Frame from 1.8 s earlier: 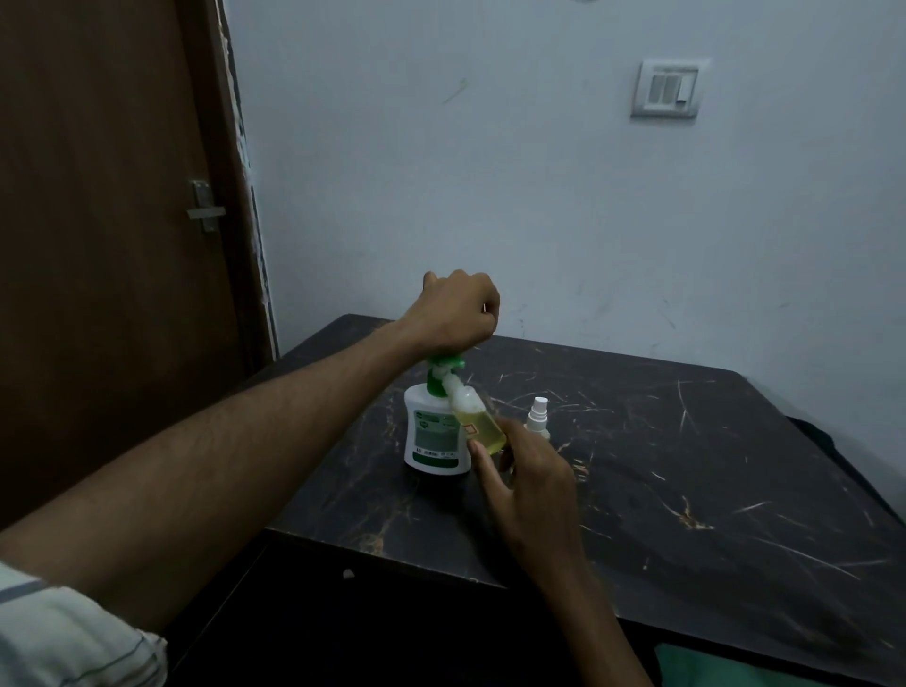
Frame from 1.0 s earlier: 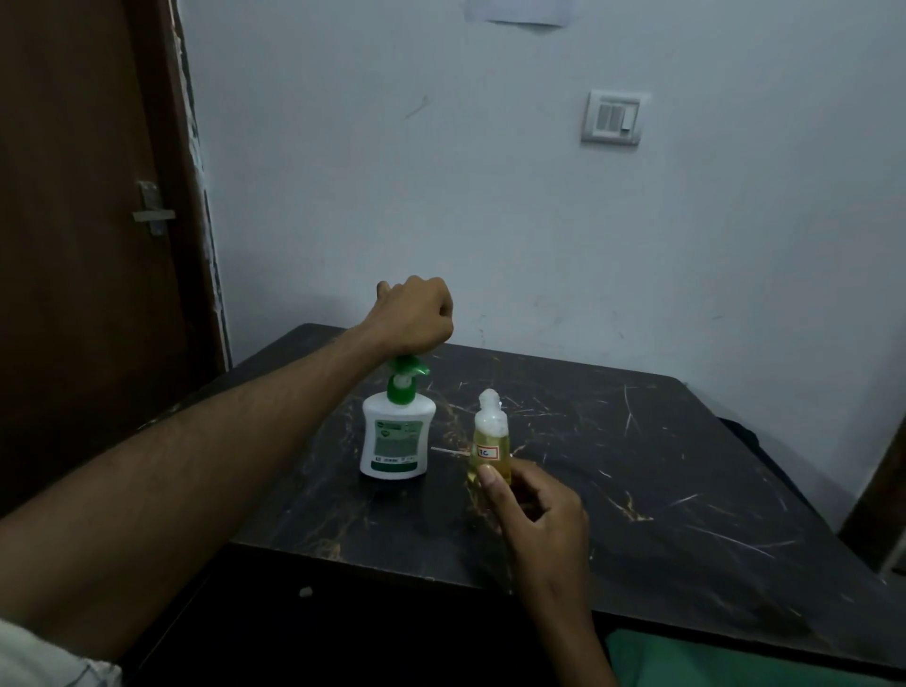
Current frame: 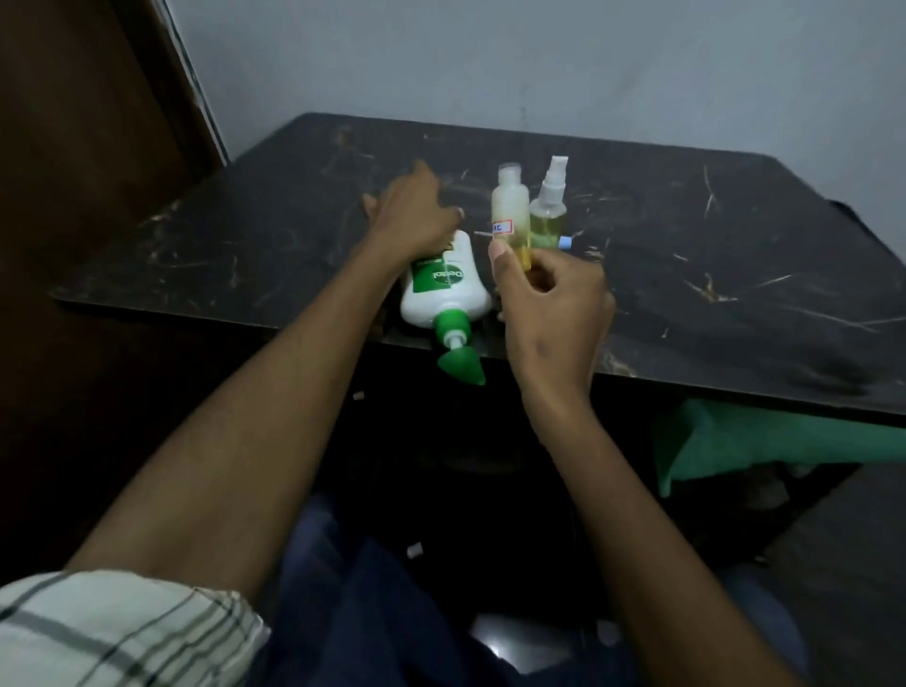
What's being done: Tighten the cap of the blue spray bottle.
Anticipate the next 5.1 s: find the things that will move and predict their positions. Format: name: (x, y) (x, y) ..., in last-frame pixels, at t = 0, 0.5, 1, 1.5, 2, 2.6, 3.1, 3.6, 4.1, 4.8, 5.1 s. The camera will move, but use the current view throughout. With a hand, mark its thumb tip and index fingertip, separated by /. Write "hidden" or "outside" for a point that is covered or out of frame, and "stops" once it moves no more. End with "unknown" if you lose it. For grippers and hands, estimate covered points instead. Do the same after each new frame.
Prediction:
white sanitizer bottle with green pump: (444, 286) (410, 258) (371, 190) stops
small clear labelled bottle (blue spray bottle body): (511, 215) (507, 211) (522, 206) (523, 204) (525, 203) (484, 246) (484, 269) stops
blue spray cap with dip tube: (562, 242) (562, 242) (562, 242) (562, 242) (562, 242) (562, 242) (564, 238) (637, 203) (608, 113) (492, 189) (485, 201)
left hand: (456, 212)/(421, 186) (355, 324)/(457, 270) (385, 177)/(402, 152) (368, 180)/(376, 153) (386, 146)/(324, 73) (497, 263)/(491, 240) (493, 291)/(489, 260) stops
right hand: (504, 237)/(508, 288) (504, 236)/(499, 256) (517, 235)/(512, 231) (520, 234)/(513, 228) (521, 241)/(515, 232) (512, 285)/(533, 236) (557, 249)/(550, 223) (636, 213)/(638, 202) (637, 129)/(627, 99) (506, 185)/(490, 182) (491, 192)/(471, 190)

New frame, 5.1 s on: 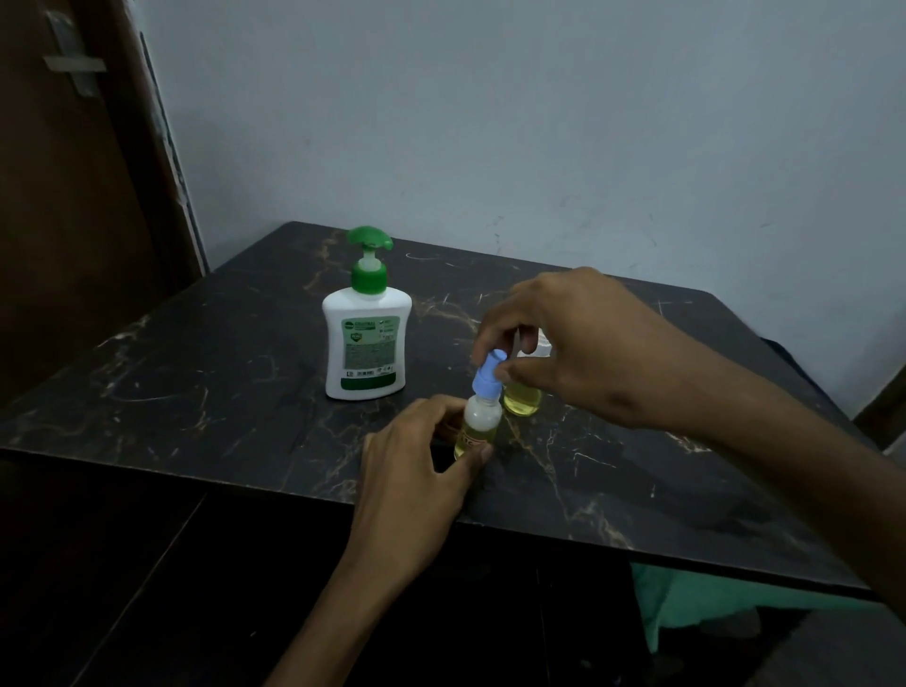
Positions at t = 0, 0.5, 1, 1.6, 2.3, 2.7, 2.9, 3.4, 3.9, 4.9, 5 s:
small clear labelled bottle (blue spray bottle body): (478, 428) (477, 430) (479, 428) (478, 432) (477, 433) (478, 430) (477, 431) (471, 430) (480, 394) (521, 353) (523, 354)
blue spray cap with dip tube: (490, 377) (490, 385) (491, 382) (488, 383) (488, 382) (490, 384) (488, 382) (480, 387) (487, 354) (531, 318) (531, 318)
white-capped spray bottle of yellow liquid: (525, 388) (525, 388) (525, 388) (525, 388) (525, 388) (525, 388) (525, 388) (525, 388) (525, 388) (557, 354) (557, 353)
left hand: (490, 446)/(485, 414) (488, 446)/(484, 415) (490, 444)/(486, 413) (489, 444)/(485, 411) (490, 444)/(485, 409) (491, 443)/(487, 410) (488, 446)/(485, 411) (484, 447)/(483, 414) (486, 409)/(485, 382) (522, 367)/(519, 343) (520, 372)/(517, 337)
right hand: (494, 364)/(475, 362) (485, 377)/(489, 370) (485, 380)/(470, 365) (464, 392)/(498, 376) (459, 401)/(484, 385) (477, 394)/(483, 394) (465, 397)/(484, 388) (486, 417)/(502, 380) (536, 417)/(556, 374) (546, 378)/(559, 351) (550, 380)/(565, 348)

